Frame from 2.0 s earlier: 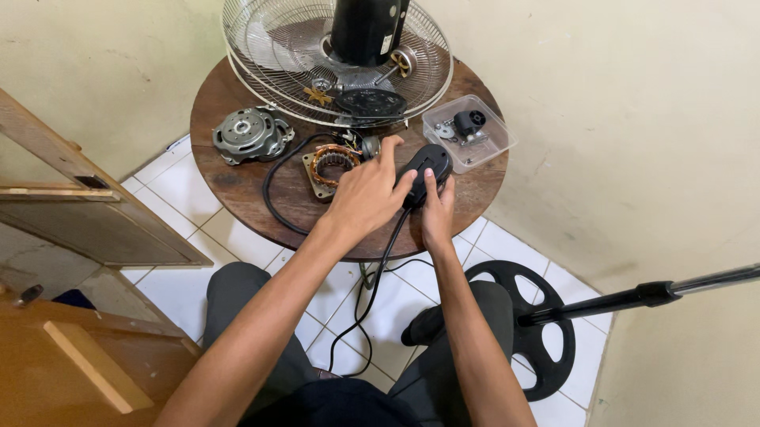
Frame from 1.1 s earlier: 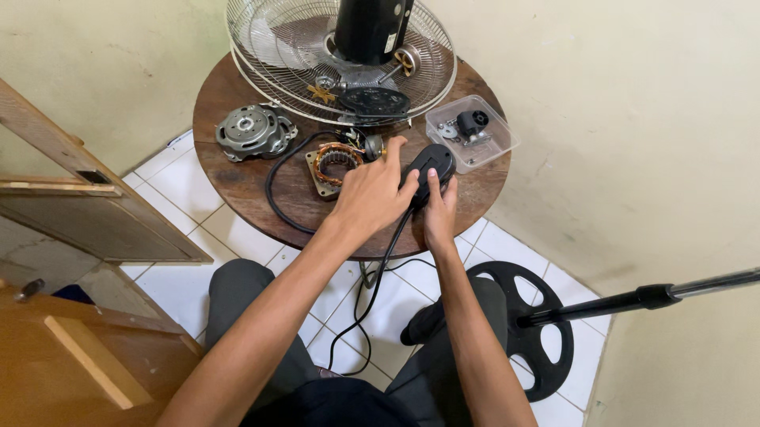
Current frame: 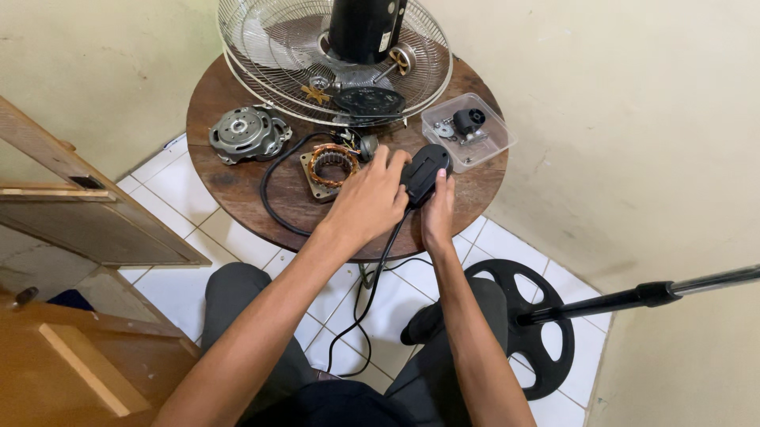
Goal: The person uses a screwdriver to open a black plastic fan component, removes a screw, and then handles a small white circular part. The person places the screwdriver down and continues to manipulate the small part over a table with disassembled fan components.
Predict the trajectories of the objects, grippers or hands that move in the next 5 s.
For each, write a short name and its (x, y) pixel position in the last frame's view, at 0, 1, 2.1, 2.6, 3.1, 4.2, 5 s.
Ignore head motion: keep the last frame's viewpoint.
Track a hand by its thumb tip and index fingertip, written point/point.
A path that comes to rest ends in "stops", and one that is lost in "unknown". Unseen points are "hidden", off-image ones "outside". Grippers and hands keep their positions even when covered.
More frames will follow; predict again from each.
black-handled screwdriver: (401, 186) (388, 184) (393, 182) (388, 189) (390, 187) (367, 168) (398, 178)
reversible metal screwdriver shaft: hidden hidden (404, 184) (404, 186) (395, 182) (381, 158) (414, 156)
left hand: (406, 187)/(405, 161) (397, 197)/(387, 188) (402, 185)/(397, 175) (391, 198)/(397, 185) (379, 195)/(391, 179) (377, 166)/(372, 170) (415, 179)/(414, 163)
right hand: (445, 170)/(431, 164) (419, 176)/(427, 157) (423, 173)/(433, 153) (426, 173)/(437, 150) (423, 179)/(435, 153) (452, 172)/(435, 162) (452, 171)/(422, 164)

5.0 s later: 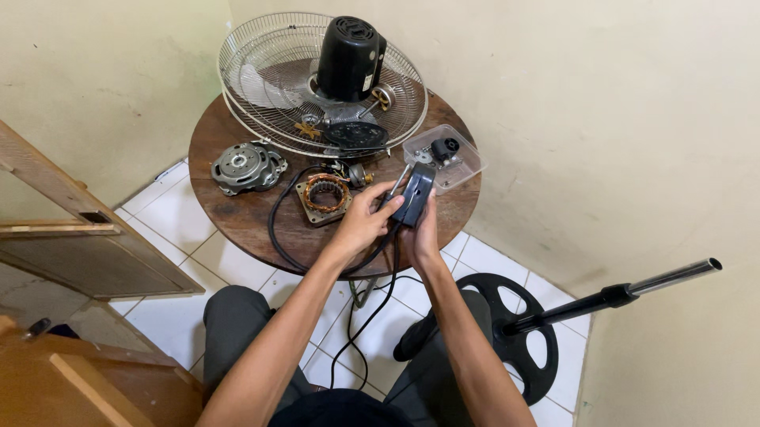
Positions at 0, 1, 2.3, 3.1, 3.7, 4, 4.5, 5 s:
black plastic fan switch housing with cord: (414, 195) (403, 201) (402, 221) (397, 213) (404, 216) (405, 211) (397, 205) (397, 193)
black-handled screwdriver: (387, 199) (369, 214) (360, 217) (354, 216) (361, 220) (359, 220) (357, 217) (358, 209)
reversible metal screwdriver shaft: (400, 179) (383, 193) (374, 197) (365, 193) (373, 198) (372, 197) (366, 199) (369, 192)
left hand: (403, 200)/(401, 185) (401, 222)/(384, 195) (391, 234)/(379, 205) (384, 228)/(376, 203) (391, 234)/(382, 209) (393, 236)/(381, 203) (384, 212)/(369, 208) (365, 205)/(368, 188)
right hand: (436, 192)/(408, 186) (419, 205)/(428, 189) (404, 236)/(410, 207) (411, 220)/(416, 198) (460, 190)/(419, 197) (456, 190)/(426, 197) (446, 190)/(408, 187) (395, 203)/(394, 193)

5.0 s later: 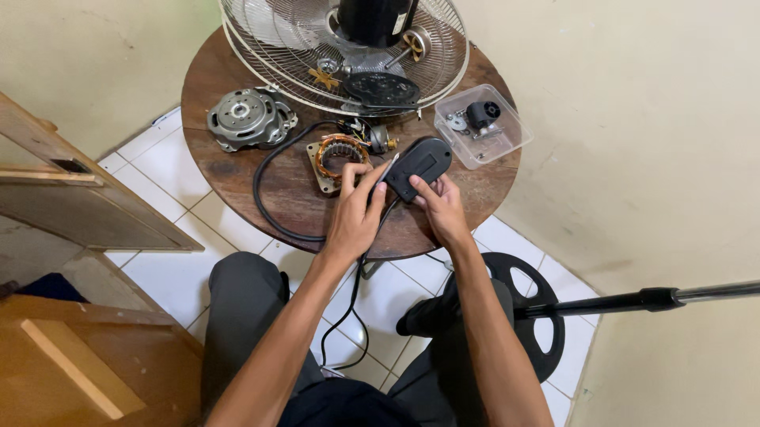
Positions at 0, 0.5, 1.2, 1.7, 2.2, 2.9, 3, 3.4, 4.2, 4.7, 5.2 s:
black-handled screwdriver: (375, 186) (391, 202) (387, 197) (385, 195) (385, 196) (385, 197) (384, 197) (386, 206) (388, 208) (390, 197) (395, 181)
reversible metal screwdriver shaft: (389, 166) (403, 193) (398, 194) (395, 194) (395, 194) (396, 193) (395, 192) (399, 200) (399, 207) hidden hidden
left hand: (383, 182)/(388, 161) (391, 209)/(394, 196) (393, 204)/(395, 191) (394, 197)/(389, 196) (398, 202)/(396, 197) (382, 197)/(388, 197) (378, 199)/(385, 196) (386, 212)/(388, 204) (393, 211)/(393, 210) (397, 210)/(397, 194) (408, 175)/(397, 147)
right hand: (415, 179)/(414, 167) (419, 173)/(421, 162) (411, 179)/(417, 164) (409, 179)/(423, 165) (414, 174)/(425, 163) (415, 171)/(442, 150) (414, 172)/(441, 149) (418, 178)/(445, 155) (411, 187)/(435, 172) (414, 182)/(427, 170) (418, 176)/(427, 172)

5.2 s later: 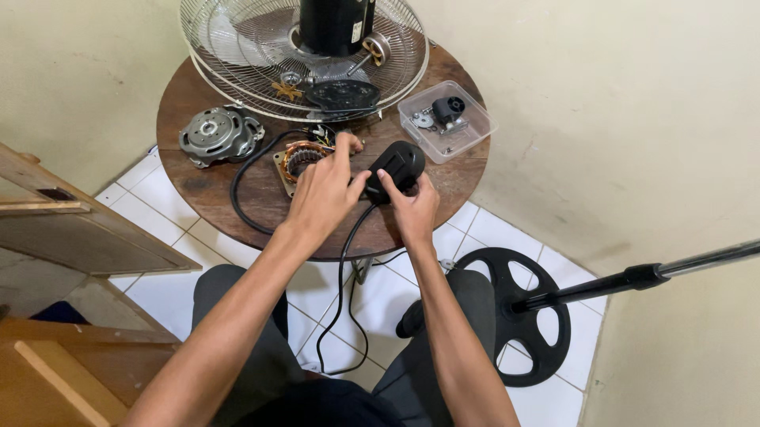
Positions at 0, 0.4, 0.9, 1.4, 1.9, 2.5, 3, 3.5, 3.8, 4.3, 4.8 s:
black plastic fan switch housing with cord: (394, 170) (407, 163) (403, 183) (402, 172) (402, 179) (399, 177) (399, 186) stops
black-handled screwdriver: (355, 178) (377, 165) (399, 145) (381, 145) (389, 146) (388, 139) (393, 144) stops
left hand: (367, 171)/(353, 145) (380, 174)/(381, 152) (409, 159)/(410, 122) (396, 149)/(389, 134) (401, 157)/(399, 145) (390, 147)/(395, 129) (406, 153)/(390, 133) (398, 160)/(394, 139) (391, 160)/(396, 149) (392, 159)/(400, 139) (398, 154)/(396, 136)
right hand: (381, 172)/(393, 169) (391, 171)/(437, 138) (405, 184)/(405, 160) (384, 193)/(381, 181) (384, 187)/(387, 179) (384, 184)/(386, 177) (382, 185)/(388, 185) stops

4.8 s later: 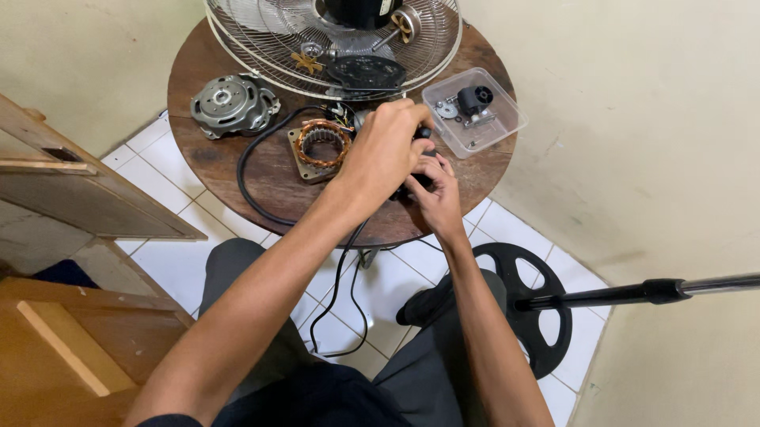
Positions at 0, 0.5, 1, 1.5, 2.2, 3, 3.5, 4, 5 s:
black plastic fan switch housing with cord: (418, 176) (411, 179) (405, 179) (419, 173) (402, 178) stops
black-handled screwdriver: (423, 134) (419, 154) (396, 154) (406, 143) (390, 105) (354, 114) (370, 141) (368, 152) (370, 163)
reversible metal screwdriver shaft: hidden hidden hidden hidden (409, 145) (454, 141) (462, 132) (457, 139) (427, 160)
left hand: (427, 143)/(427, 123) (415, 155)/(444, 140) (409, 153)/(423, 137) (421, 152)/(419, 133) (409, 125)/(402, 80) (378, 121)/(351, 83) (385, 138)/(363, 131) (377, 141)/(364, 143) (385, 159)/(370, 156)
right hand: (403, 177)/(403, 174) (401, 185)/(403, 181) (398, 213)/(409, 157) (416, 200)/(422, 149) (413, 165)/(406, 147) (447, 150)/(453, 128) (451, 139)/(464, 123) (438, 148)/(452, 132) (425, 161)/(416, 155)

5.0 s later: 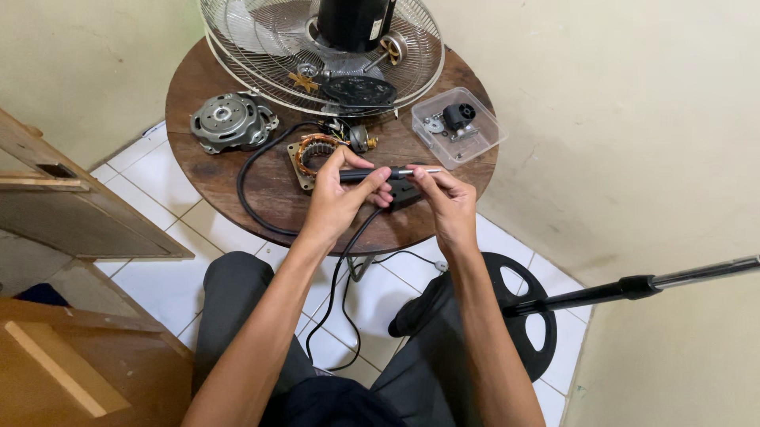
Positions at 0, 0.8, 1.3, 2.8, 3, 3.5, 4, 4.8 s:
black plastic fan switch housing with cord: (404, 192) (402, 192) (407, 190) (413, 178) (413, 177) (423, 168) (419, 163) (430, 164)
black-handled screwdriver: (368, 176) (390, 156) (405, 168) (377, 210) (378, 206) (381, 195) (386, 194) (394, 191)
reversible metal screwdriver shaft: (420, 172) hidden hidden (385, 199) (387, 196) (392, 187) (396, 186) (403, 185)
left hand: (383, 171)/(368, 168) (407, 168)/(386, 160) (410, 184)/(395, 171) (382, 213)/(381, 197) (379, 234)/(381, 192) (382, 191)/(393, 183) (385, 214)/(387, 204) (395, 189)/(403, 186)
right hand: (419, 173)/(410, 168) (399, 191)/(395, 185) (398, 203)/(395, 190) (407, 188)/(420, 165) (404, 184)/(415, 165) (409, 176)/(421, 161) (408, 169)/(416, 163) (420, 166)/(431, 157)

